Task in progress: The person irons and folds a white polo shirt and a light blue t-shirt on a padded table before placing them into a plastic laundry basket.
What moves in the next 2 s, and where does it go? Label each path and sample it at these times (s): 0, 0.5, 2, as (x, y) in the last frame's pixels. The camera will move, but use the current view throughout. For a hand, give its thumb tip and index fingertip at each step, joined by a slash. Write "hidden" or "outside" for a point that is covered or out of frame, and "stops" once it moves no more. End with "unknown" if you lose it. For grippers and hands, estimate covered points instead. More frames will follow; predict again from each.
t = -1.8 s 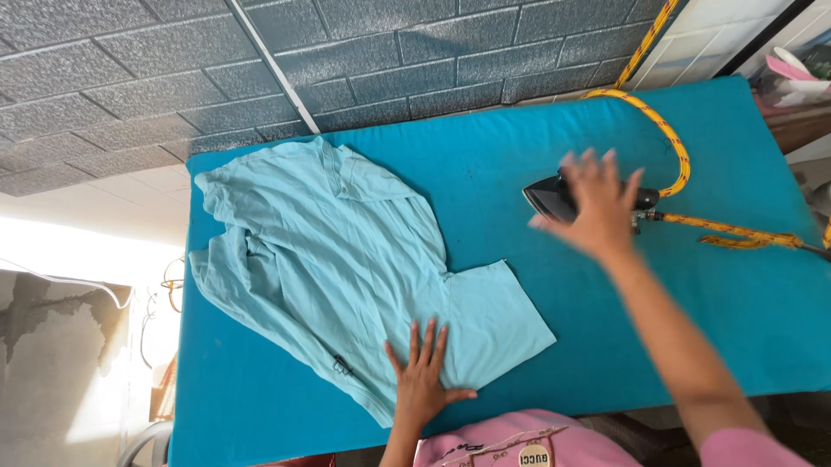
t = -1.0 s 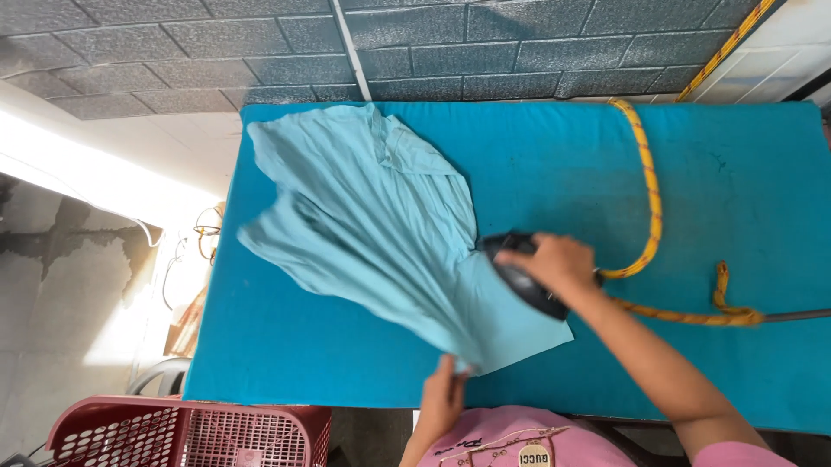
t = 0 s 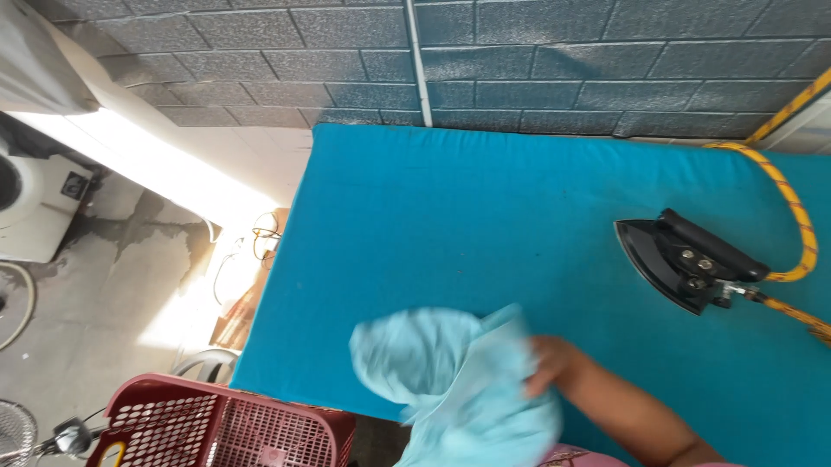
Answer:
light blue t-shirt: (461, 389) (485, 212) (468, 246)
right hand: (504, 388)/(495, 377) (789, 245)/(808, 229) (604, 334)/(612, 332)

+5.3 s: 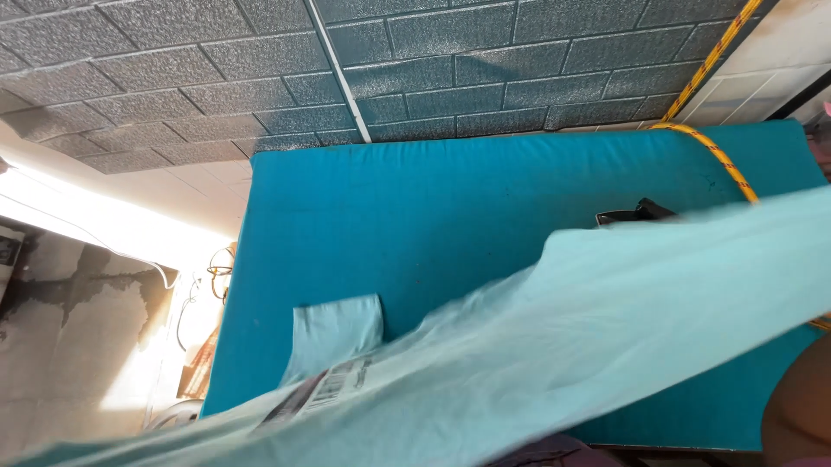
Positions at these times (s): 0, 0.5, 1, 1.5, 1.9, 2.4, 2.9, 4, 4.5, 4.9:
light blue t-shirt: hidden hidden (423, 229) (456, 294) (457, 309) (462, 310) (460, 294) (453, 299) stops
black steam iron with yellow hose: (636, 215) (636, 215) (636, 215) (636, 215) (636, 215) (636, 215) (636, 215) (324, 210) (466, 399) (434, 210)

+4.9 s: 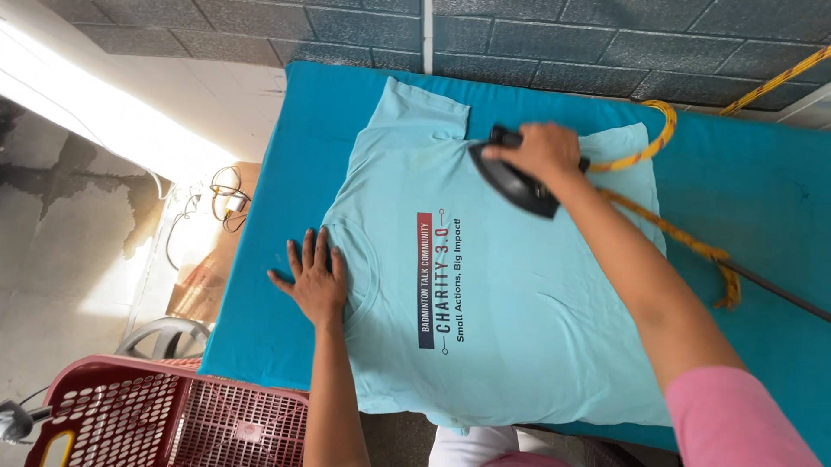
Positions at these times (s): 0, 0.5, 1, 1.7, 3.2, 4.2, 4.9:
light blue t-shirt: (493, 279) (493, 279) (493, 279) (493, 279) (493, 279) (507, 302) (590, 174)
black steam iron with yellow hose: (523, 173) (640, 370) (575, 377) (700, 245) (746, 168) stops
left hand: (332, 249)/(322, 229) (353, 301)/(327, 279) (384, 289)/(365, 270) (381, 232)/(364, 212) (371, 258)/(346, 237) (287, 161)/(284, 164) (269, 199)/(241, 175)
right hand: (482, 153)/(525, 150) (633, 439)/(656, 396) (526, 413)/(569, 396) (683, 205)/(712, 238) (660, 233)/(681, 236) (740, 176)/(751, 178) outside

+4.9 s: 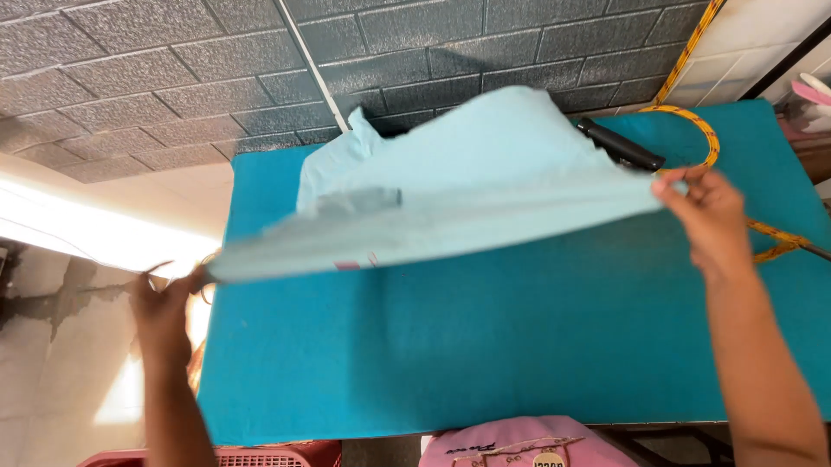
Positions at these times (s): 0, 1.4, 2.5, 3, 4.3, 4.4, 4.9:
light blue t-shirt: (448, 195) (466, 289) (457, 298) (471, 321) (390, 344) (388, 344) (457, 260)
left hand: (198, 272)/(175, 258) (316, 325)/(352, 340) (309, 266)/(306, 265) (346, 354)/(338, 353) (238, 361)/(267, 326) (244, 377)/(246, 360) (362, 277)/(384, 269)
right hand: (657, 185)/(668, 176) (403, 357)/(405, 355) (582, 202)/(568, 191) (644, 307)/(623, 284) (455, 343)/(474, 308) (448, 319)/(452, 329) (458, 344)/(447, 347)

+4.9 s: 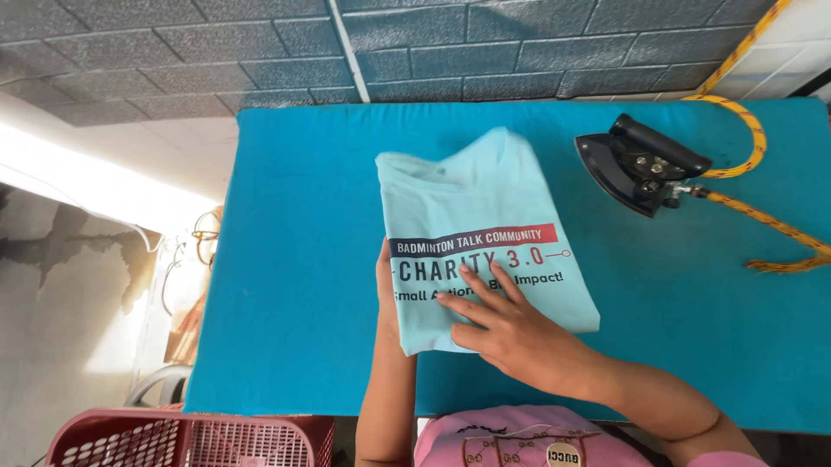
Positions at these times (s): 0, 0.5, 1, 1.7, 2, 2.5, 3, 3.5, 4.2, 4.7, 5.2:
light blue t-shirt: (480, 246) (481, 262) (484, 268) stops
black steam iron with yellow hose: (639, 166) (639, 166) (639, 166) (639, 166) (639, 166) (639, 166) (625, 170) (443, 240) (493, 330) (539, 222) (594, 159)
left hand: (375, 255)/(398, 248) (420, 338)/(420, 332) (450, 350)/(434, 340) (412, 184)/(406, 192) (463, 173)/(453, 171) (531, 161)/(519, 168) (449, 314)/(423, 306) (434, 354)/(433, 360) (371, 366)/(371, 361) (462, 361)/(458, 350) (400, 213)/(394, 210)
right hand: (481, 338)/(470, 342) (554, 318)/(562, 307) (560, 313)/(568, 318) (525, 185)/(532, 191) (555, 239)/(562, 241) (555, 326)/(568, 336) (597, 146)/(629, 138) (400, 249)/(438, 231) (468, 387)/(495, 349) (504, 198)/(540, 202) (540, 185)/(560, 155)

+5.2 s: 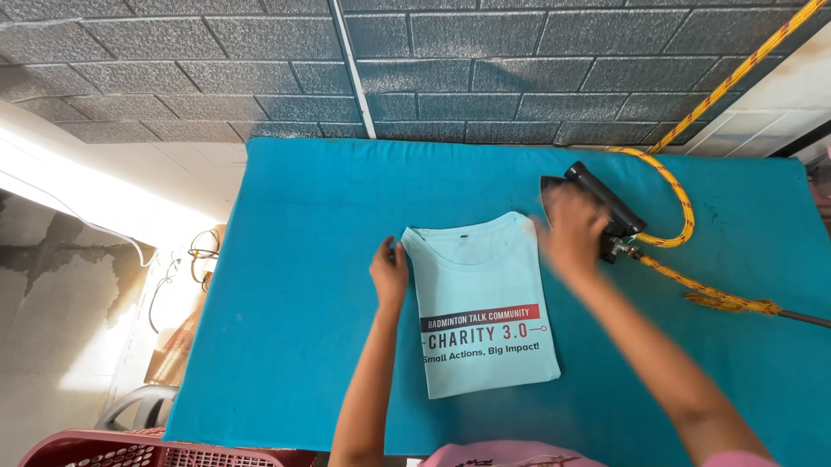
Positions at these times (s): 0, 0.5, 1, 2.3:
light blue t-shirt: (480, 306) (482, 306) (460, 292) outside
left hand: (399, 245)/(393, 241) (412, 218)/(409, 217) (418, 242)/(403, 217) outside
right hand: (536, 226)/(556, 199) (448, 404)/(430, 373) (479, 358)/(485, 319) outside

